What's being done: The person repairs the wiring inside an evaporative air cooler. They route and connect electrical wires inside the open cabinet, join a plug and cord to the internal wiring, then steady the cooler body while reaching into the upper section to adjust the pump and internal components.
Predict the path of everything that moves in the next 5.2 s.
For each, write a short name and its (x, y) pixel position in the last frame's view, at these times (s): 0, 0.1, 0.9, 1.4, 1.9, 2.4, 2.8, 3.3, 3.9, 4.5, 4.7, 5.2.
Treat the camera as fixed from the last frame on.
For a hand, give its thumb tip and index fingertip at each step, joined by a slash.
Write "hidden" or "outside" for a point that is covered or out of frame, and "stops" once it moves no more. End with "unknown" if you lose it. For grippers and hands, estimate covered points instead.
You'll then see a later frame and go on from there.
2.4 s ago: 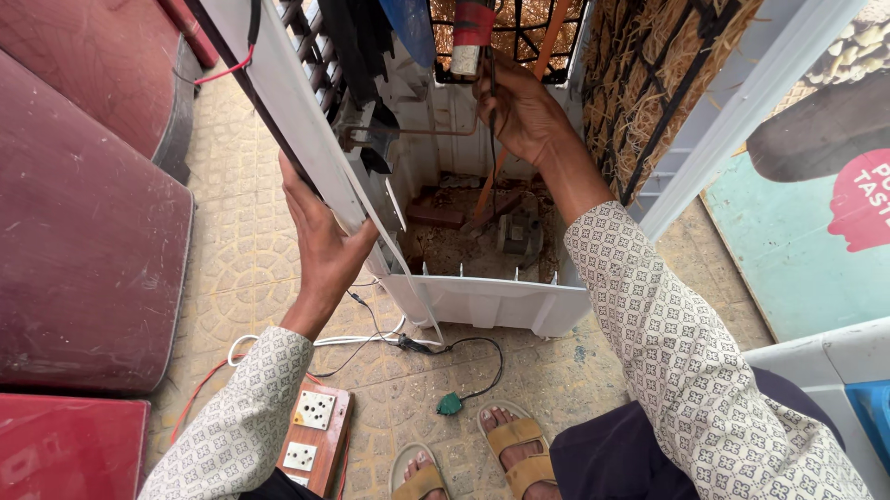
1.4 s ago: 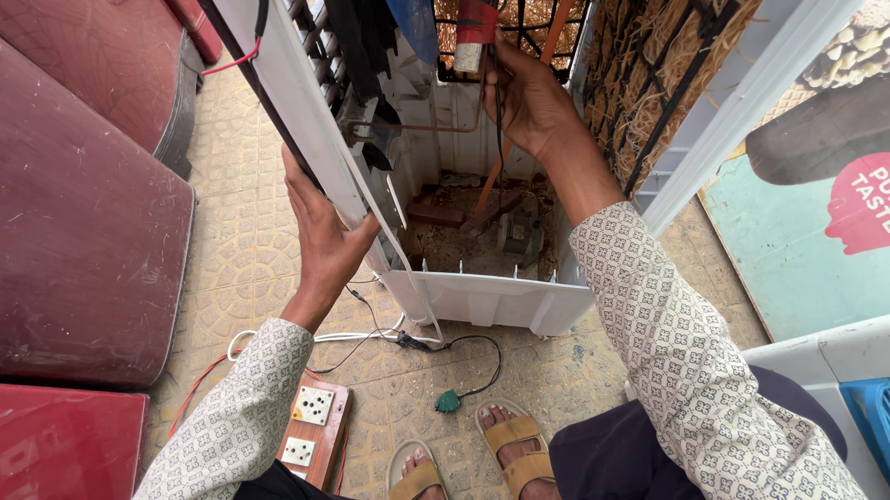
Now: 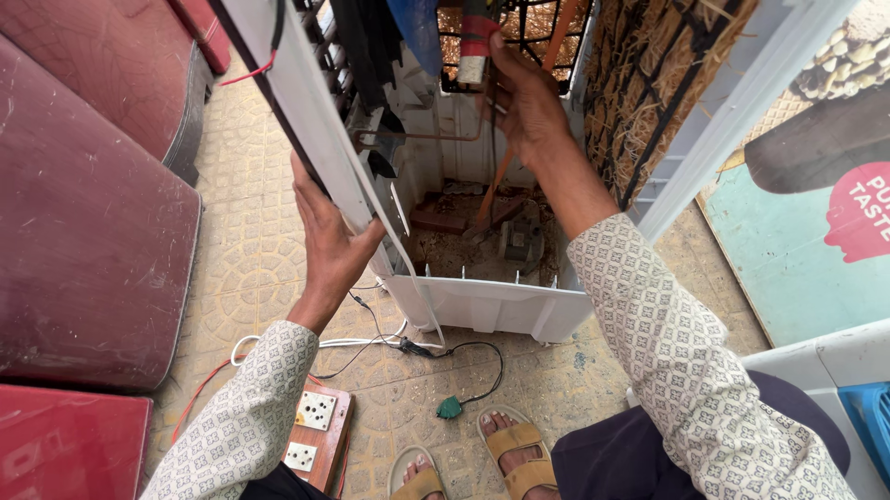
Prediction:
white capacitor with red and black tape: (476, 49) (476, 49) (513, 44) (522, 31) (506, 38) (493, 42) (489, 43) (483, 49) (478, 57) (483, 68) (478, 76) (463, 82)
left hand: (388, 218)/(297, 150) (389, 218)/(298, 148) (408, 212)/(316, 142) (411, 209)/(325, 134) (401, 216)/(310, 139) (395, 216)/(303, 140) (395, 216)/(300, 143) (393, 213)/(296, 146) (393, 214)/(295, 147) (390, 216)/(290, 154) (388, 215)/(292, 148) (376, 209)/(289, 142)
right hand: (498, 44)/(483, 52) (499, 43)/(488, 56) (540, 41)/(525, 52) (544, 28)/(532, 55) (537, 33)/(526, 38) (503, 27)/(500, 35) (522, 34)/(506, 49) (517, 55)/(506, 56) (509, 65)/(501, 87) (503, 95)/(508, 114) (499, 98)/(506, 112) (488, 108)/(503, 131)

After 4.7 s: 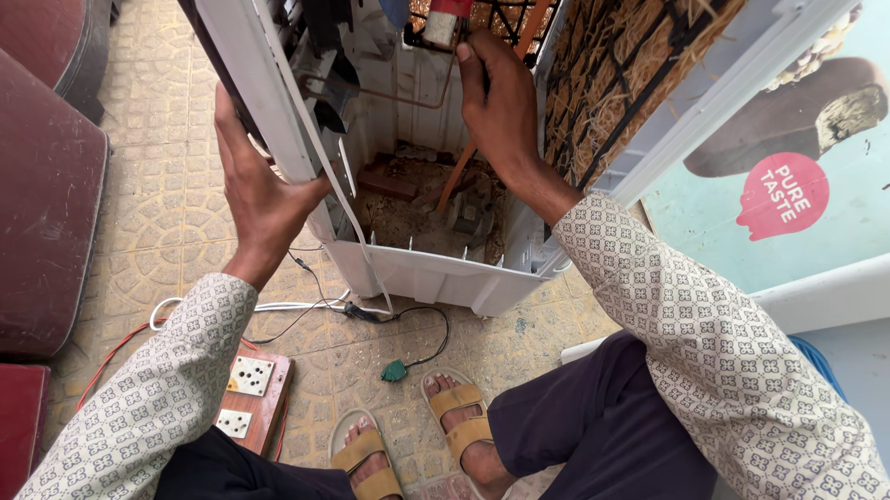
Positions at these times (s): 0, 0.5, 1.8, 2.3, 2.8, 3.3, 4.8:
white capacitor with red and black tape: (444, 21) (427, 26) (398, 1) (390, 0) outside (390, 12) (447, 6)
left hand: (337, 168)/(227, 79) (325, 161)/(223, 72) (299, 168)/(213, 84) (291, 170)/(197, 90) (296, 168)/(206, 82) (296, 171)/(211, 94) (337, 160)/(235, 74)
right hand: (464, 49)/(469, 66) (452, 59)/(466, 87) (412, 38)/(403, 14) (419, 19)/outside (413, 21)/(393, 3) (409, 6)/(378, 4) outside

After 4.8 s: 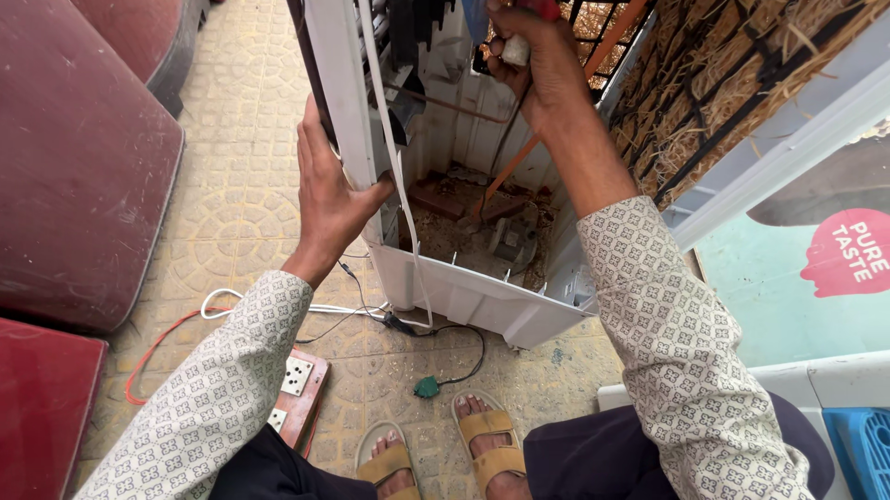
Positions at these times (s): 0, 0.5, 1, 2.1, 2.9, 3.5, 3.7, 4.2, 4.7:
right hand: (500, 20)/(501, 20) (512, 25)/(533, 5) (534, 20)/(518, 19) (535, 33)/(512, 18) (571, 17)/(561, 4) (563, 30)/(536, 18) outside outside/(512, 12) (484, 30)/outside

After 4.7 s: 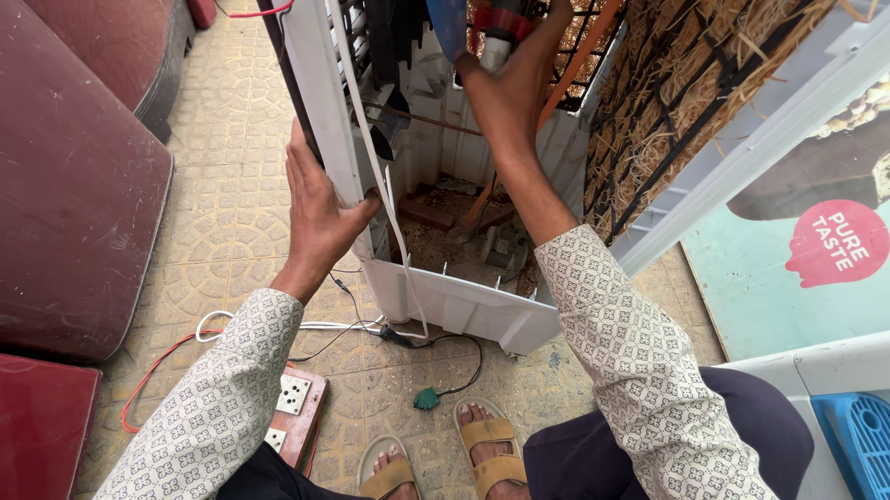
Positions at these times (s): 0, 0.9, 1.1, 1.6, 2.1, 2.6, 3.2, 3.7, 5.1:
white capacitor with red and black tape: (501, 36) (516, 43) (534, 61) (542, 70) (537, 73) (553, 55) (537, 42) (531, 56) (524, 28)
left hand: (382, 194)/(302, 113) (382, 193)/(301, 114) (382, 193)/(301, 114) (377, 195)/(295, 115) (377, 194)/(294, 116) (376, 196)/(295, 114) (372, 194)/(292, 114) (372, 196)/(293, 116) (359, 190)/(284, 112)
right hand: (463, 47)/outside (510, 37)/(526, 10) (528, 27)/(557, 12) (551, 52)/(549, 44) (553, 55)/(558, 32) (532, 47)/(549, 28) (515, 43)/(504, 48) (511, 84)/(472, 78) (482, 71)/(496, 28)

